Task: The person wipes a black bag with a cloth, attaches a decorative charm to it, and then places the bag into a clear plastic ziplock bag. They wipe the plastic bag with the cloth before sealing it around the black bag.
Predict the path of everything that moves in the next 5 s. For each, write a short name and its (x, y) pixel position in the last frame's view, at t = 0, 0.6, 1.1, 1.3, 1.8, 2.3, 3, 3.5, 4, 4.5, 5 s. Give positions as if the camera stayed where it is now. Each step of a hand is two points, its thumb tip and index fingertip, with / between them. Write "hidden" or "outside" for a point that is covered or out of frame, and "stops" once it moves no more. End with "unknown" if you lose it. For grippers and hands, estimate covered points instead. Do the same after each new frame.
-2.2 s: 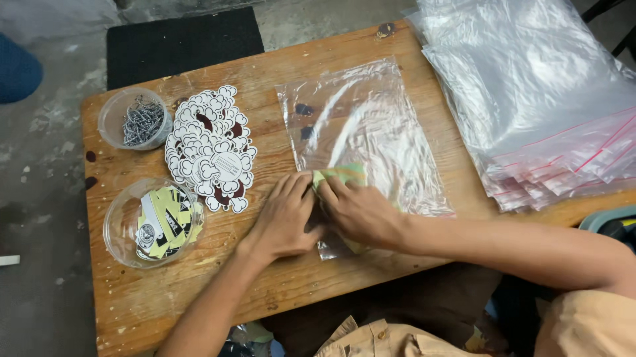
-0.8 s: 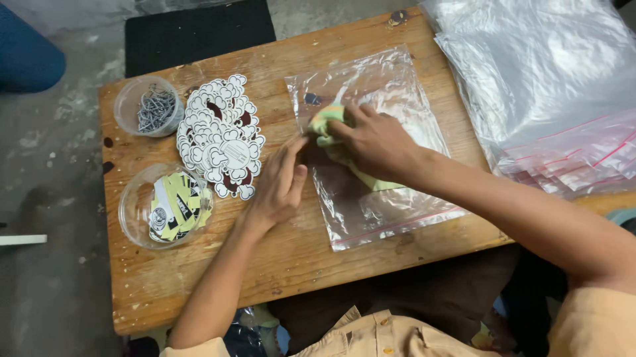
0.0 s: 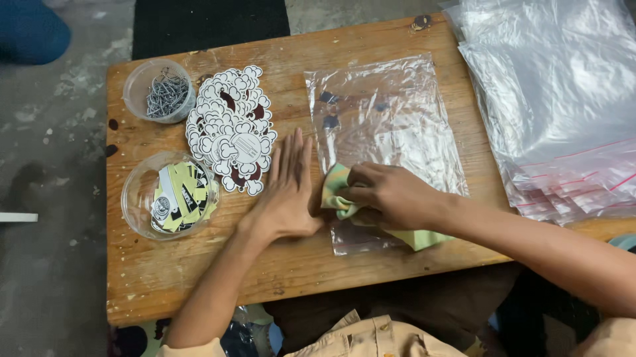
light green cloth: (363, 203) (336, 92) (479, 143) (524, 153) (492, 135) (358, 164) (377, 246) (325, 129) (355, 130) (370, 134) (405, 118)
clear ziplock bag: (388, 151) (388, 151) (397, 166) (427, 132) (380, 156) (382, 150) stops
left hand: (332, 222)/(308, 139) (340, 214)/(354, 179) (344, 180)/(348, 187) (329, 140)/(336, 145) (312, 96)/(323, 108) (319, 154)/(315, 122) (311, 188)/(318, 128) (336, 235)/(309, 148) (347, 224)/(310, 140) (346, 232)/(323, 153) (348, 225)/(327, 149)
right hand: (353, 219)/(340, 195) (317, 58)/(324, 58) (465, 114)/(478, 125) (517, 99)/(501, 109) (500, 106)/(479, 97) (357, 164)/(346, 136) (365, 237)/(360, 237) (310, 133)/(297, 115) (349, 104)/(345, 88) (351, 112)/(348, 104) (384, 89)/(392, 77)

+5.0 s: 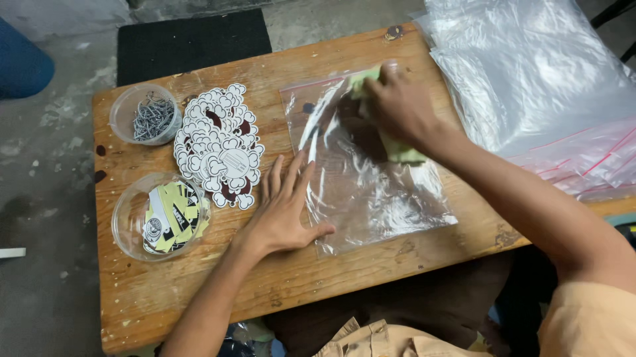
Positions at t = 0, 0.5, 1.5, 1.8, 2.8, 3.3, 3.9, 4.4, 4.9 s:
light green cloth: (386, 124) (386, 134) (425, 181) (350, 200) (329, 188) (331, 105) (388, 122) (342, 176) (427, 154)
left hand: (339, 232)/(313, 159) (341, 248)/(314, 168) (338, 233)/(315, 168) (309, 190)/(309, 155) (326, 242)/(294, 155) (323, 236)/(308, 162) (336, 229)/(310, 163) (337, 229)/(314, 164) (337, 228)/(319, 167)
right hand: (362, 98)/(370, 86) (385, 143)/(382, 131) (428, 191)/(426, 167) (318, 235)/(319, 220) (312, 191)/(301, 181) (319, 70)/(314, 67) (371, 100)/(374, 84) (344, 196)/(334, 172) (436, 170)/(438, 149)

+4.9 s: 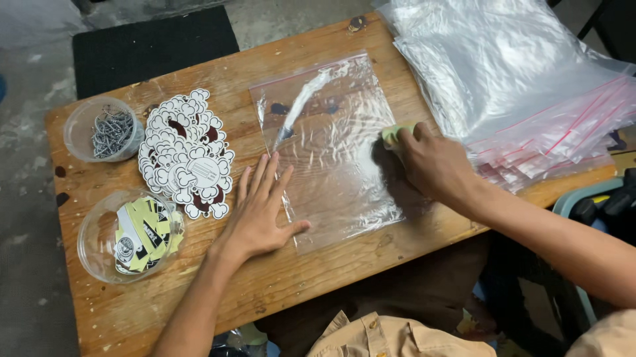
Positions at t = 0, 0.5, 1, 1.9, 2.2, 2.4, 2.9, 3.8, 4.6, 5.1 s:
light green cloth: (399, 144) (501, 85) (516, 76) stops
clear ziplock bag: (336, 149) (339, 150) (324, 132) (329, 139) (330, 142) (322, 139) (331, 139) (341, 144) (318, 123) (318, 123)
left hand: (314, 228)/(290, 169) (300, 203)/(301, 181) (241, 153)/(246, 163) (334, 230)/(327, 219) (332, 226)/(325, 224) (332, 222)/(324, 223) (335, 216)/(330, 216) (419, 236)/(408, 212) outside outside
right hand: (408, 160)/(408, 139) (530, 34)/(591, 19) (399, 177)/(398, 178) (385, 145)/(391, 139) (384, 163)/(392, 132) (360, 215)/(361, 200) (365, 210)/(367, 201) (492, 147)/(503, 110) outside outside

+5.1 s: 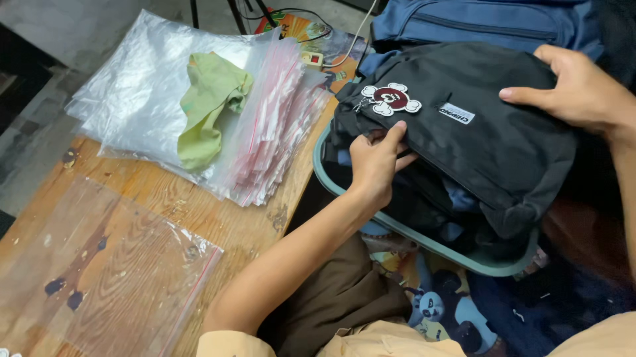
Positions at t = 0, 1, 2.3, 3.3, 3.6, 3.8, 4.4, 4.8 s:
clear ziplock bag: (104, 278) (104, 278) (96, 261) (53, 282) (52, 282) (58, 277) (83, 269) (83, 267)
black bag with skull tag: (462, 129) (163, 318) (185, 288) (203, 279) (159, 298) (168, 303) (148, 304) (141, 301)
left hand: (401, 122)/(404, 123) (117, 310)/(128, 324) (158, 334)/(157, 328) (114, 311)/(119, 305) (116, 309)/(115, 303) (129, 324)/(129, 316) (152, 331)/(122, 318) outside/(132, 319)
right hand: (502, 95)/(521, 83) (209, 288)/(189, 257) (202, 281)/(187, 265) (214, 282)/(203, 259) (143, 297)/(156, 257) (169, 259)/(163, 224) (209, 288)/(162, 225) (243, 293)/(174, 242)

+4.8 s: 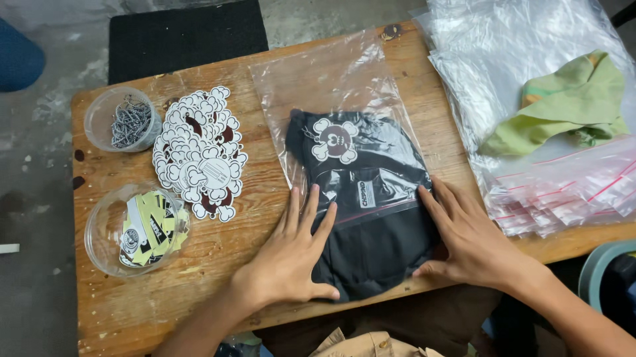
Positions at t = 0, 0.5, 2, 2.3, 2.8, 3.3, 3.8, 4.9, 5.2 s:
clear ziplock bag: (340, 129) (349, 136) (370, 140) (375, 143) (374, 146) (361, 152) (342, 157) (342, 157) (354, 153)
black bag with skull tag: (364, 203) (358, 161) (372, 137) (375, 141) (377, 145) (363, 146) (350, 145) stops
small square sticker with round logo: (130, 241) (130, 241) (130, 241) (130, 241) (130, 241) (130, 241) hidden hidden (358, 182)
left hand: (340, 298)/(335, 202) (337, 248)/(333, 200) (329, 215)/(313, 215) (320, 211)/(305, 210) (326, 236)/(315, 201) (310, 228)/(306, 221) (128, 260)/(124, 260) (194, 283)/(204, 274) (349, 252)/(356, 220)
right hand: (413, 276)/(421, 186) (416, 218)/(428, 204) (440, 217)/(437, 205) (437, 232)/(425, 210) (432, 233)/(437, 210) (432, 248)/(438, 220) (210, 239)/(207, 225) (167, 199)/(151, 198) (381, 201)/(367, 178)

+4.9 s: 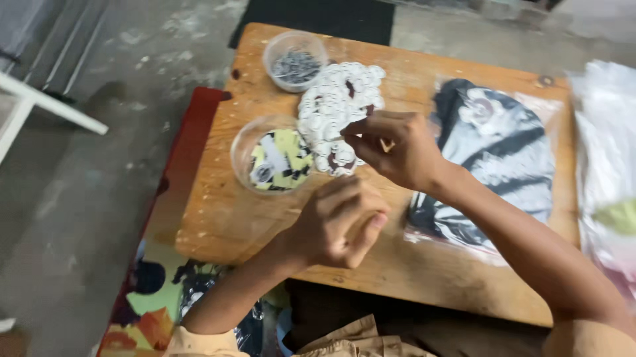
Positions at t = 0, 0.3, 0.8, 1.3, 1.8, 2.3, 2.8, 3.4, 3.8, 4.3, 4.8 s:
clear ziplock bag: (489, 169) (502, 171) (521, 166) (499, 167) (483, 163) (485, 163) (488, 162) stops
small square sticker with round logo: hidden (530, 195) (514, 185) (500, 176) stops
left hand: (382, 216)/(387, 213) (454, 256)/(483, 230) (504, 227)/(500, 224) (446, 231)/(457, 205) (443, 247)/(441, 208) (437, 238)/(441, 214) (450, 239)/(453, 222) stops
right hand: (351, 140)/(343, 133) (539, 220)/(537, 195) (456, 252)/(480, 215) (458, 244)/(487, 201) (528, 271)/(532, 254) (560, 256)/(560, 264) (553, 256)/(562, 262) (557, 257)/(559, 268) (542, 256)/(548, 264) (538, 255)/(544, 263) (531, 256)/(541, 265)

